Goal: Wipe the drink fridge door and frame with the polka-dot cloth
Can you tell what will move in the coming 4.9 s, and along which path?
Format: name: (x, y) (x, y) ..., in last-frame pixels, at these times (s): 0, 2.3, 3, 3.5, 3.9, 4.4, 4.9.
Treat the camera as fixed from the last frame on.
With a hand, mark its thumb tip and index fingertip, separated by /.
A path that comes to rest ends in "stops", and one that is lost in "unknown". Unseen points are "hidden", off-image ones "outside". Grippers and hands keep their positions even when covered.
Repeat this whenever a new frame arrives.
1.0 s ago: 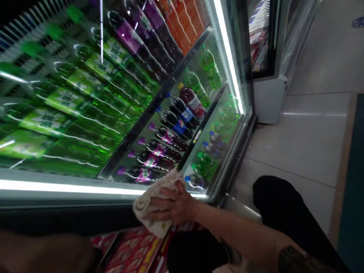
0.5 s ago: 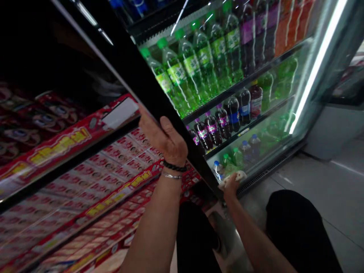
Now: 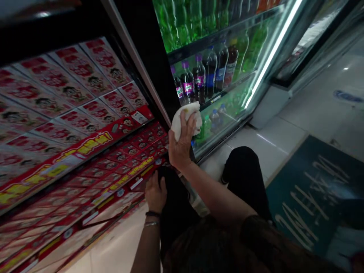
white polka-dot cloth: (187, 120) hidden (225, 180) (247, 154) (242, 167) (231, 195) (243, 163)

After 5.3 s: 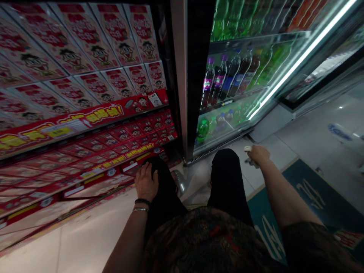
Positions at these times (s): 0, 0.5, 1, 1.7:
white polka-dot cloth: (249, 154) (193, 141) (181, 110) (180, 160)
left hand: (156, 170)/(152, 163) (153, 173)/(152, 165) (153, 175)/(152, 167) (185, 172)/(179, 159)
right hand: (246, 149)/(248, 149) (200, 136)/(196, 128) (184, 109)/(183, 95) (183, 157)/(184, 155)

